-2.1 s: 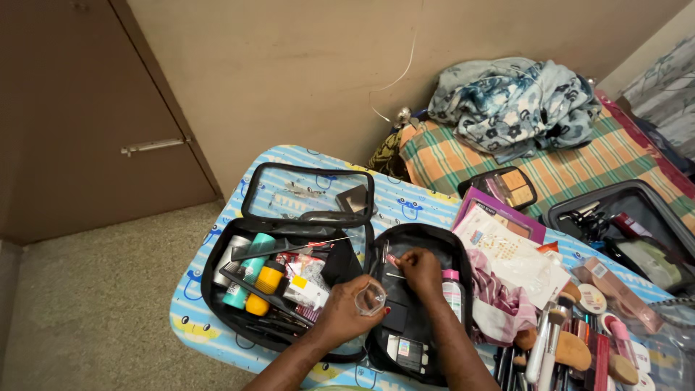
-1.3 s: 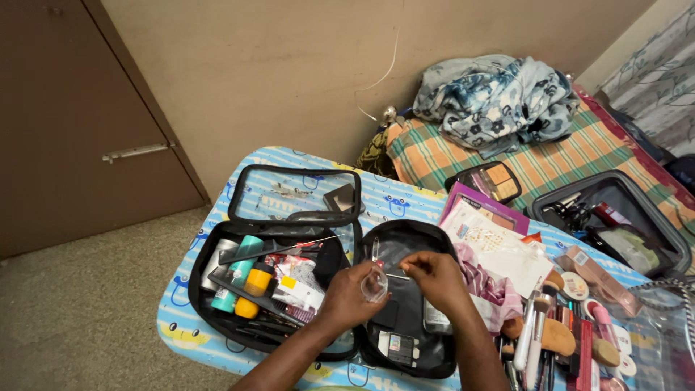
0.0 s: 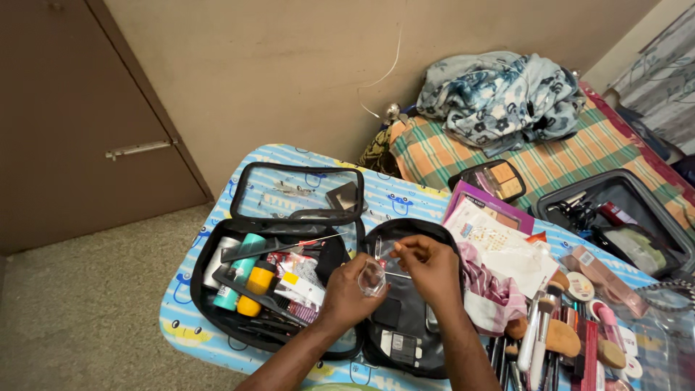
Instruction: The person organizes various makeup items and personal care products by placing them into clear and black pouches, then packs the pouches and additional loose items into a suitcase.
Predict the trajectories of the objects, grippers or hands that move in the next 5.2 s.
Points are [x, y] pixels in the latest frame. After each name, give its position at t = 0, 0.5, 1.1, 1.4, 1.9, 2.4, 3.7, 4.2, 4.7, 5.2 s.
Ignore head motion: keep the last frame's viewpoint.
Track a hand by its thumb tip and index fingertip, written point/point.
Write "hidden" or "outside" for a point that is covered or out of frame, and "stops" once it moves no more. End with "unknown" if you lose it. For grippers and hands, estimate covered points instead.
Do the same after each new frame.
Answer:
cotton swab: [399, 276] [399, 276] [399, 276] [399, 276] [399, 276] [399, 276] [381, 287] [396, 257] [377, 269] [363, 278]
metal hair clip: [378, 248] [381, 249] [385, 250] [386, 250] [377, 279] hidden hidden hidden hidden hidden
left hand: [390, 286]/[378, 271] [382, 280]/[370, 269] [383, 282]/[371, 269] [385, 284]/[372, 271] [387, 283]/[377, 270] [379, 278]/[366, 267] [375, 280]/[362, 268] [378, 286]/[365, 272] [381, 290]/[370, 267] [376, 289]/[362, 269]
right hand: [398, 247]/[397, 245] [362, 262]/[369, 252] [372, 264]/[374, 254] [390, 254]/[389, 248] [386, 281]/[382, 273] [410, 264]/[409, 254] [384, 289]/[391, 289] [399, 266]/[397, 251] [379, 259]/[381, 256] [367, 273]/[370, 267]

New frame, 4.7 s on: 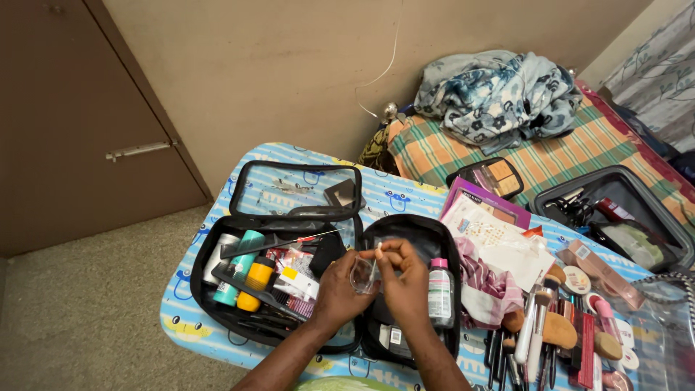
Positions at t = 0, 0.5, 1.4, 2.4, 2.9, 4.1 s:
cotton swab: [376, 261] [362, 269] hidden hidden hidden hidden
small red and white packet: [396, 273] [396, 273] [396, 273] [450, 297] [457, 362] [457, 362]
black compact with barcode label: [393, 339] [393, 339] [393, 339] [393, 339] [393, 339] [411, 307]
right hand: [378, 253]/[380, 250] [366, 266]/[368, 260] [404, 266]/[404, 254] [448, 303]/[452, 297] [469, 346]/[474, 340] [406, 310]/[417, 292]

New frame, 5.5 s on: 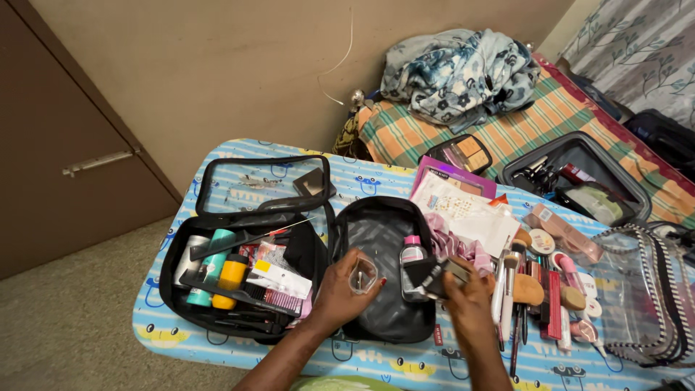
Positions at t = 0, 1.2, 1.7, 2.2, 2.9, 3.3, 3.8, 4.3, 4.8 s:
black compact with barcode label: [447, 277] [442, 346] [440, 346] [433, 339] [435, 335] [465, 336] [564, 367] [569, 365] [570, 364]
small plain black case: [421, 273] [448, 312] [461, 316] [444, 316] [445, 321] [482, 322] [574, 355] [582, 353] [589, 353]
right hand: [448, 273]/[448, 260] [443, 332]/[461, 305] [447, 321]/[465, 300] [425, 338]/[440, 307] [424, 338]/[434, 311] [453, 336]/[466, 310] [552, 356]/[579, 343] [556, 354]/[587, 346] [556, 351]/[598, 353]

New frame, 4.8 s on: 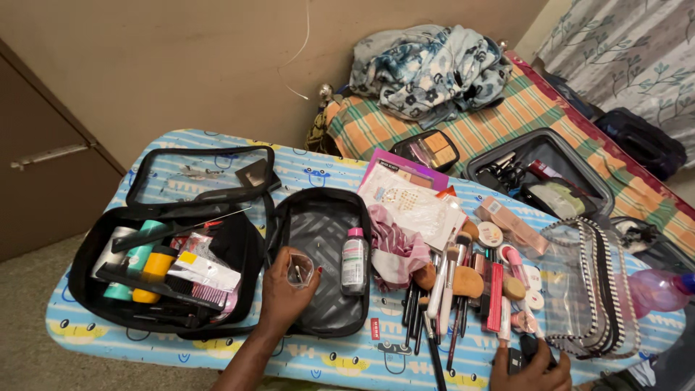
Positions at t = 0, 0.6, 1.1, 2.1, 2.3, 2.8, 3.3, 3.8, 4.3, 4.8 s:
small clear zip bag: [300, 270] [309, 269] [316, 272] [302, 297] [301, 294] [295, 293] [292, 297] [278, 289] [187, 249] [227, 238]
clear bottle with pink cap: [353, 262] [353, 262] [353, 262] [353, 255] [354, 255] [320, 260] [326, 270] [354, 267] [300, 263] [307, 266]
left hand: [318, 270]/[305, 263] [329, 270]/[306, 257] [303, 258]/[303, 254] [304, 261]/[300, 261] [300, 258]/[296, 260] [292, 258]/[289, 262] [289, 261]/[285, 264] [269, 255]/[268, 257] [163, 232]/[170, 238] [212, 217]/[211, 216]
right hand: [502, 346]/[540, 347] [409, 293]/[427, 276] [309, 283]/[316, 258] [340, 272]/[354, 249] [342, 276]/[360, 242] [310, 292]/[321, 247] [315, 288]/[339, 264] [349, 261]/[349, 263] [280, 270]/[299, 251] [288, 270]/[314, 247]

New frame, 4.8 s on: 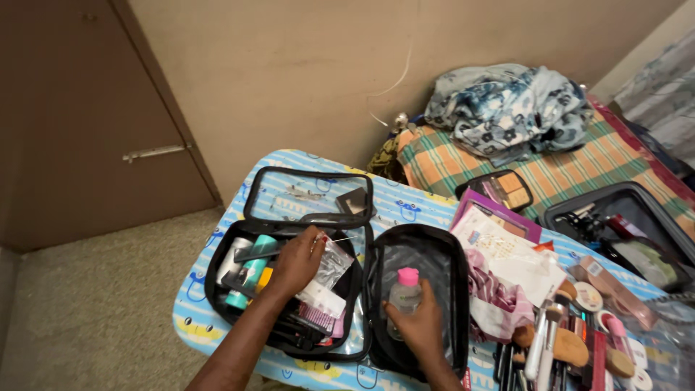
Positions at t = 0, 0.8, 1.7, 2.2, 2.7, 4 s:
small clear zip bag: [333, 261] [342, 259] [572, 316] [568, 314] [536, 307] [371, 288]
clear bottle with pink cap: [404, 301] [637, 321] [590, 263] stops
left hand: [324, 239]/[320, 237] [326, 232]/[325, 235] [540, 295]/[537, 295] [533, 293]/[530, 292] [512, 283]/[508, 284] [350, 274]/[348, 280]
right hand: [386, 302]/[411, 282] [637, 309]/[664, 313] [580, 254]/[606, 253] [570, 260]/[598, 257] [527, 294]/[519, 288] [386, 269]/[380, 268]

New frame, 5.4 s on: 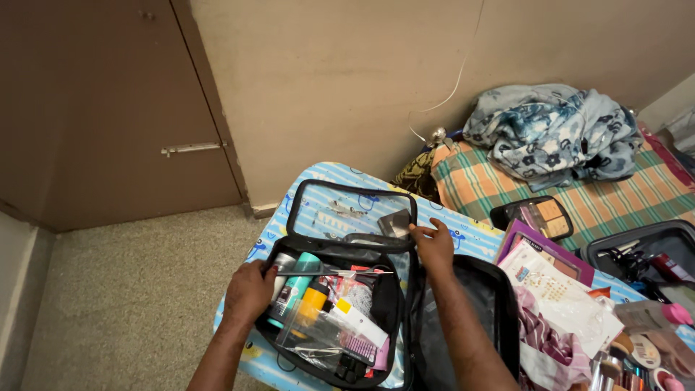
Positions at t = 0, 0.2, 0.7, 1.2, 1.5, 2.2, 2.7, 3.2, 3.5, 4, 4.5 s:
black pouch with clear lid: [330, 311] [330, 311] [318, 300] [312, 300] [315, 302] [321, 297] [364, 298] [364, 298] [364, 298] hidden hidden
left hand: [274, 265]/[263, 262] [265, 260]/[261, 269] [248, 239]/[245, 241] [245, 237]/[249, 250] [263, 271]/[238, 258] [397, 297]/[375, 251] [472, 368]/[468, 326] [474, 371]/[465, 325] [525, 383]/[534, 357] outside outside
right hand: [411, 227]/[431, 220] [415, 234]/[425, 223] [412, 255]/[413, 244] [385, 336]/[377, 330] [397, 340]/[384, 335] [435, 370]/[433, 362] outside outside outside outside outside

